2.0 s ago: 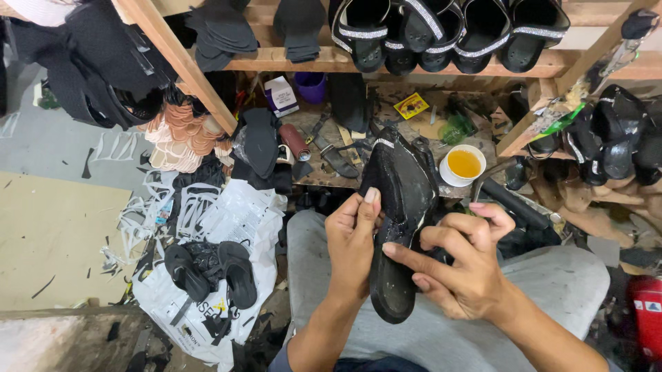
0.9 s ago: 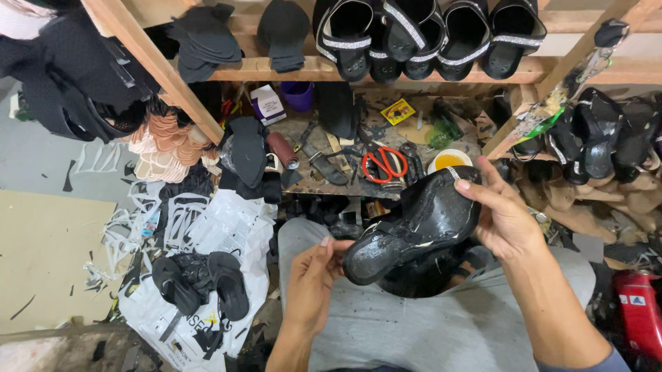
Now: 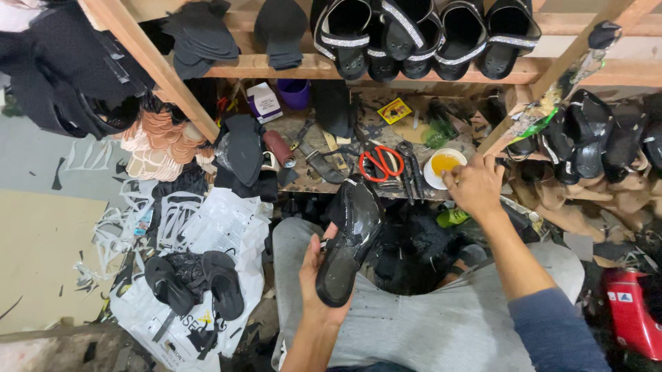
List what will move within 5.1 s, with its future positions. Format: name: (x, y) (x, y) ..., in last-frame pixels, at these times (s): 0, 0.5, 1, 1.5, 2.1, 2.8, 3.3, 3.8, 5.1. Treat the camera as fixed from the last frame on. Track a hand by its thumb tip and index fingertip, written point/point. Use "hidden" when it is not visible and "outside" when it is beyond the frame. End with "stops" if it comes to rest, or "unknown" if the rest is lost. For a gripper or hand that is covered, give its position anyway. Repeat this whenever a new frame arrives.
black slingback shoe with rhinestone strap: (348, 238) (389, 198) (393, 203) (392, 202) (402, 213) (404, 236) (374, 202) (337, 226) (389, 260)
left hand: (314, 237)/(342, 219) (343, 202)/(372, 186) (346, 199)/(379, 182) (348, 198)/(380, 183) (361, 200)/(393, 193) (337, 195)/(380, 214) (332, 218)/(351, 176) (285, 201)/(302, 193) (360, 214)/(374, 204)
right hand: (437, 174)/(448, 173) (397, 277)/(381, 230) (385, 279)/(377, 231) (384, 301)/(368, 254) (382, 300)/(366, 263) (466, 240)/(470, 165) (434, 239)/(424, 209) (431, 219)/(428, 188) (380, 254)/(381, 192)

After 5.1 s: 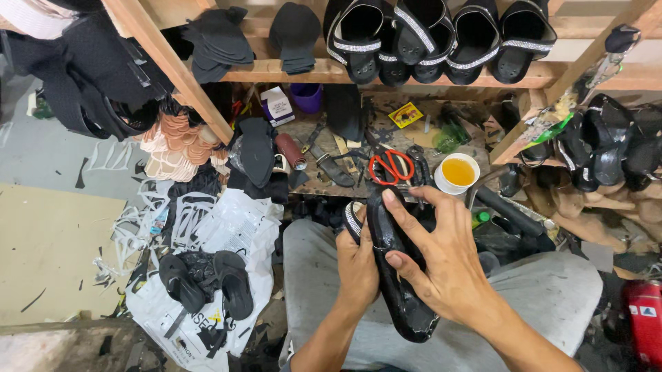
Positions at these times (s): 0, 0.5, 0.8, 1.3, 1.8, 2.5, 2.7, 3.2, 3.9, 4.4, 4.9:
black slingback shoe with rhinestone strap: (396, 263) (392, 275) (389, 279) (388, 279) (375, 287) (404, 264) (393, 255) (390, 251) (376, 246) (405, 213) (507, 234)
left hand: (368, 217)/(383, 208) (368, 211)/(385, 211) (369, 213)/(387, 214) (370, 213)/(389, 212) (355, 221)/(371, 227) (385, 198)/(400, 203) (381, 190)/(396, 198) (380, 193)/(396, 203) (361, 191)/(380, 200) (354, 193)/(361, 174) (435, 225)/(421, 193)
right hand: (386, 257)/(389, 195) (392, 266)/(381, 218) (395, 270)/(385, 219) (401, 274)/(383, 235) (454, 167)/(456, 155) (463, 212)/(423, 203) (441, 276)/(395, 245) (408, 305)/(388, 258) (405, 310)/(381, 266) (497, 260)/(461, 226) (660, 304)/(582, 231)

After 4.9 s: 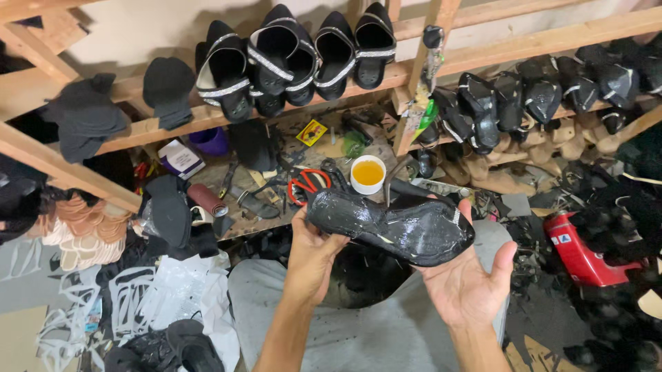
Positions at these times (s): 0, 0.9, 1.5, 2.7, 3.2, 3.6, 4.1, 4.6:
black slingback shoe with rhinestone strap: (391, 225) (495, 73) (446, 25) (441, 36) stops
black slingback shoe with rhinestone strap: (273, 54) (273, 54) (273, 54) (273, 54) (273, 54) (242, 33) (334, 249) (302, 244)
left hand: (344, 232)/(325, 206) (452, 138)/(458, 127) (453, 21)/(454, 26) unknown
right hand: (518, 245)/(459, 200) (493, 217)/(497, 191) (481, 216)/(495, 196) (454, 218)/(487, 192) (444, 212)/(477, 182) (438, 212)/(474, 181) (386, 290)/(468, 227) (324, 290)/(403, 194)

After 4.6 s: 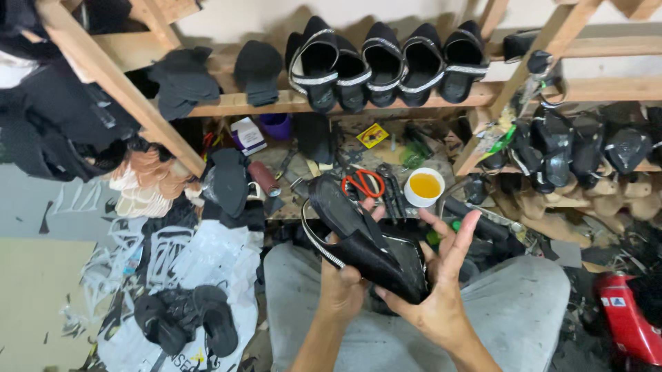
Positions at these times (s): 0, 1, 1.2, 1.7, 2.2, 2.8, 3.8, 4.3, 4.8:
black slingback shoe with rhinestone strap: (367, 240) (361, 340) (364, 341) (365, 332) (375, 280) (382, 279) (385, 282) (383, 282) (384, 289)
left hand: (344, 267)/(355, 210) (340, 311)/(371, 306) (350, 319)/(380, 317) (341, 318)/(371, 319) (352, 235)/(383, 238) (353, 240)/(382, 236) (354, 242)/(387, 238) (354, 242)/(389, 239) (361, 248)/(389, 258)
right hand: (379, 289)/(482, 213) (414, 203)/(425, 183) (417, 198)/(428, 183) (427, 202)/(434, 197) (436, 278)/(403, 227) (392, 302)/(383, 241) (405, 322)/(385, 266) (405, 336)/(385, 286) (414, 300)/(388, 272)

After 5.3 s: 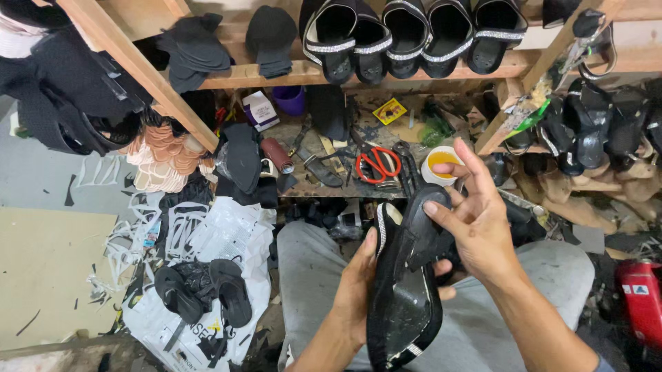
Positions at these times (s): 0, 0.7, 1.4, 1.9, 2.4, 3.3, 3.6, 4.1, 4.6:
black slingback shoe with rhinestone strap: (407, 277) (352, 241) (364, 221) (386, 227) (389, 240) (388, 243) (385, 247) (386, 249) (364, 245)
left hand: (371, 236)/(424, 242) (320, 222)/(362, 215) (336, 207)/(374, 196) (356, 215)/(379, 202) (362, 229)/(381, 219) (355, 221)/(385, 212) (356, 221)/(390, 214) (359, 219)/(393, 216) (330, 224)/(364, 213)
right hand: (427, 209)/(453, 147) (429, 172)/(440, 166) (447, 165)/(445, 166) (421, 258)/(381, 210) (411, 253)/(393, 210) (411, 283)/(387, 230) (406, 301)/(381, 248) (394, 304)/(375, 262) (439, 164)/(449, 144)

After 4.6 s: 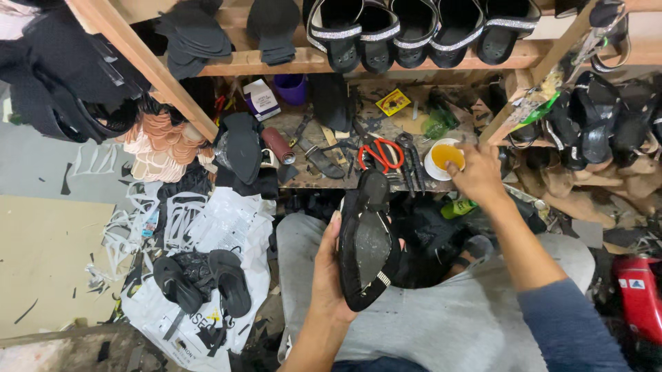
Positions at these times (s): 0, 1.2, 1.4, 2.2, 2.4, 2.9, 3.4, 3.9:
black slingback shoe with rhinestone strap: (367, 238) (386, 223) (389, 224) (389, 226) (389, 227) (376, 202) (352, 208) (358, 213)
left hand: (333, 215)/(367, 205) (363, 202)/(384, 200) (365, 202)/(388, 202) (366, 203)/(391, 206) (365, 202)/(391, 203) (387, 239)/(373, 200) (346, 239)/(336, 210) (358, 240)/(356, 218)
right hand: (443, 156)/(453, 136) (393, 272)/(384, 217) (395, 277)/(382, 225) (397, 306)/(380, 261) (428, 289)/(410, 252) (447, 199)/(457, 160) (427, 199)/(428, 169) (441, 165)/(451, 167)

